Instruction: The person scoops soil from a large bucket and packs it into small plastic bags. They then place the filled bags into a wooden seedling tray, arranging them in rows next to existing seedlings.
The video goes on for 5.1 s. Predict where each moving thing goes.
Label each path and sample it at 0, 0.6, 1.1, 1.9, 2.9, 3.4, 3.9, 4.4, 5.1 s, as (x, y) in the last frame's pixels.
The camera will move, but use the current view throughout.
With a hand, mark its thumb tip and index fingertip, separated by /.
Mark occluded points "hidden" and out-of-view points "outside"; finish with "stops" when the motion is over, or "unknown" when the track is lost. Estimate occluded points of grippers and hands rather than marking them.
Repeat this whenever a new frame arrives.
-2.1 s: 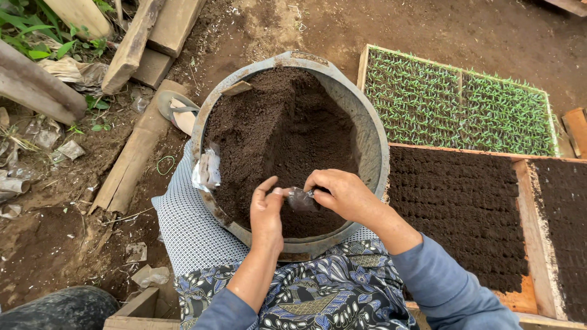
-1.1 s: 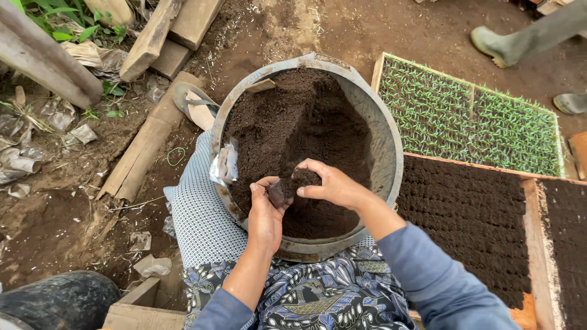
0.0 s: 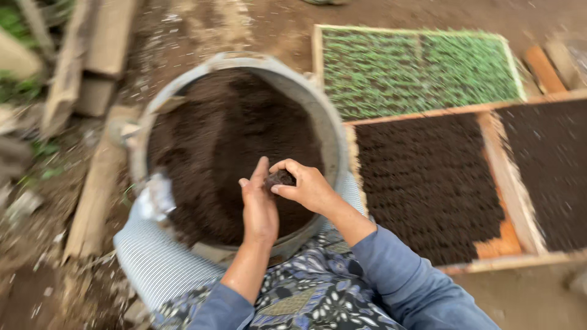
small clear plastic soil bag: (278, 181) (519, 229) (487, 223) hidden hidden hidden hidden hidden hidden
small clear plastic soil bag: hidden hidden hidden hidden (148, 172) (235, 216) (238, 201) (211, 192) (248, 201)
left hand: (242, 181)/(263, 161) (284, 187)/(283, 186) (282, 190)/(280, 189) (250, 212)/(247, 199) (152, 176)/(142, 176) (223, 206)/(221, 199) (245, 217)/(208, 188) (200, 198)/(201, 197) (251, 207)/(245, 203)
right hand: (271, 190)/(271, 168) (511, 229)/(521, 223) (492, 219)/(486, 215) (461, 205)/(471, 190) (216, 210)/(207, 200) (235, 206)/(235, 202) (244, 203)/(245, 201) (260, 150)/(263, 141) (236, 146)/(227, 159)

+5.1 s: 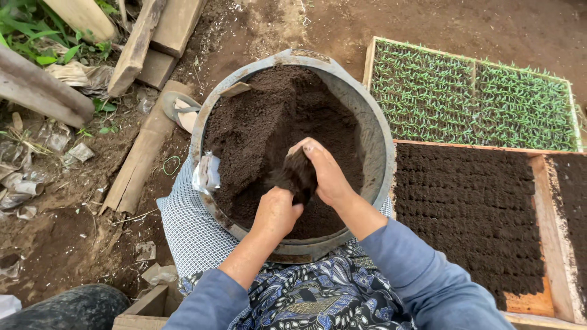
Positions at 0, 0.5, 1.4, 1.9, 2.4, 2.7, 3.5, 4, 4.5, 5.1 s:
small clear plastic soil bag: (295, 198) (294, 187) (264, 192) (282, 188) (474, 228) (535, 301) hidden hidden hidden hidden
left hand: (298, 204)/(292, 199) (281, 190)/(279, 176) (224, 193)/(258, 182) (239, 187)/(275, 168) (288, 179)/(310, 179) (278, 184)/(284, 183) (289, 188)/(290, 188) (253, 213)/(254, 203) (209, 176)/(196, 175) (204, 167)/(200, 171)
right hand: (304, 144)/(291, 155) (296, 195)/(301, 186) (279, 191)/(270, 179) (284, 200)/(281, 173) (472, 234)/(480, 221) (529, 305)/(542, 306) (499, 292)/(504, 296) (409, 193)/(411, 179) (256, 238)/(246, 229) (276, 216)/(270, 210)

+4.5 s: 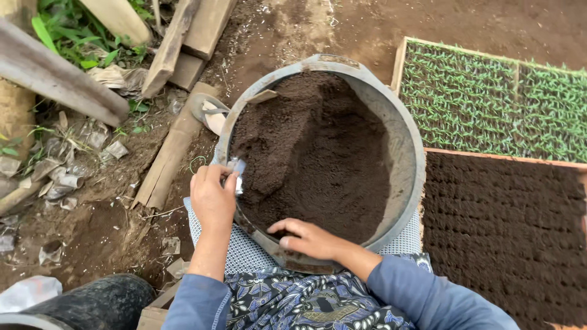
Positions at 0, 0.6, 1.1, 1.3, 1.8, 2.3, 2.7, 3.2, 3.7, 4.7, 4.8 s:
small clear plastic soil bag: hidden (239, 166) (310, 204) (312, 198) (295, 177) (305, 187) (313, 194) (319, 195) (319, 192) (307, 200) (303, 203)
left hand: (237, 176)/(225, 174) (234, 167)/(230, 171) (312, 191)/(300, 195) (334, 209)/(315, 190) (282, 185)/(285, 186) (312, 201)/(306, 186) (330, 195)/(322, 194) (301, 193)/(308, 177) (314, 200)/(326, 188) (287, 193)/(302, 188) (285, 191)/(298, 186)
right hand: (280, 241)/(271, 230) (300, 218)/(294, 212) (310, 189)/(306, 195) (319, 193)/(321, 192) (343, 161)/(347, 152) (336, 138)/(314, 140) (331, 202)/(327, 181) (321, 209)/(327, 196) (323, 202)/(322, 197) (321, 189)/(326, 157) (308, 187)/(315, 158)

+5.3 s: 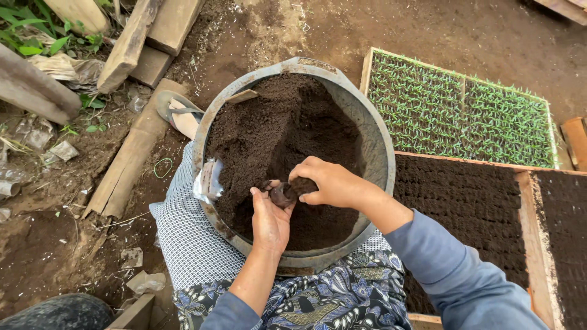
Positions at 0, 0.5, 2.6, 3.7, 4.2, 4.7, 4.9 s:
small clear plastic soil bag: hidden hidden (275, 221) (279, 210) (282, 203) (287, 204) (299, 204)
left hand: (252, 188)/(277, 181) (258, 188)/(284, 176) (272, 209)/(268, 205) (263, 194)/(276, 202) (266, 198)/(274, 196) (293, 210)/(288, 200) (294, 210)/(302, 200)
right hand: (299, 198)/(291, 178) (298, 188)/(296, 178) (471, 246)/(484, 234) (285, 214)/(285, 207) (291, 136)/(280, 139) (306, 163)/(290, 164) (318, 206)/(305, 189)

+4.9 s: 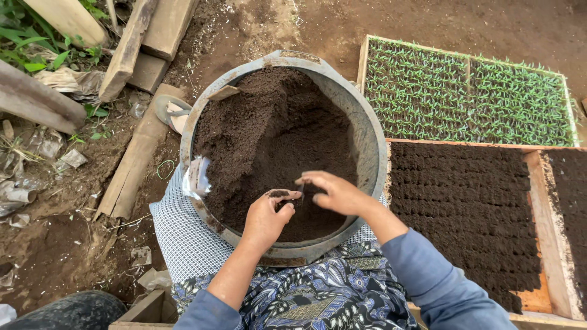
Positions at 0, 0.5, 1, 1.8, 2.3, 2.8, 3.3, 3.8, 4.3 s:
small clear plastic soil bag: (293, 195) (296, 198) (290, 198) (290, 206) (292, 209) (282, 211) (290, 203) (296, 196) (273, 191)
left hand: (288, 202)/(296, 191) (289, 205)/(295, 192) (283, 202)/(291, 189) (286, 205)/(298, 206) (287, 203)/(295, 205) (265, 208)/(265, 206) (294, 203)/(289, 204) (295, 193)/(292, 174) (255, 185)/(266, 175)
right hand: (314, 197)/(301, 181) (300, 201)/(299, 186) (295, 193)/(296, 190) (297, 196)/(301, 196) (298, 201)/(302, 202) (296, 163)/(299, 159) (303, 132)/(287, 137) (308, 208)/(301, 189) (305, 180)/(311, 169)

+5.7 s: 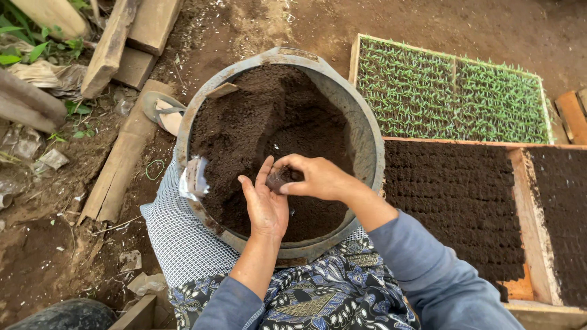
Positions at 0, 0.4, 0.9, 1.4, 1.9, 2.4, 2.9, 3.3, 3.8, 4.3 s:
small clear plastic soil bag: (279, 180) (367, 171) (542, 289) (493, 284) (511, 283) hidden hidden hidden hidden hidden
small clear plastic soil bag: (289, 214) (289, 214) (289, 214) (300, 203) (317, 213) (323, 219) (306, 205) (273, 185) (270, 196) (283, 198)
left hand: (238, 178)/(270, 159) (289, 207)/(296, 180) (263, 214)/(264, 206) (292, 203)/(291, 196) (308, 211)/(308, 205) (314, 218)/(317, 213) (325, 211)/(304, 189) (264, 178)/(273, 183) (260, 193)/(266, 185) (290, 197)/(280, 206)
right hand: (281, 191)/(276, 166) (363, 179)/(364, 160) (538, 288)/(548, 283) (498, 280)/(493, 286) (515, 281)/(517, 281) (438, 204)/(443, 184) (313, 204)/(312, 203) (281, 196)/(286, 187) (277, 137)/(261, 144) (283, 168)/(274, 176)

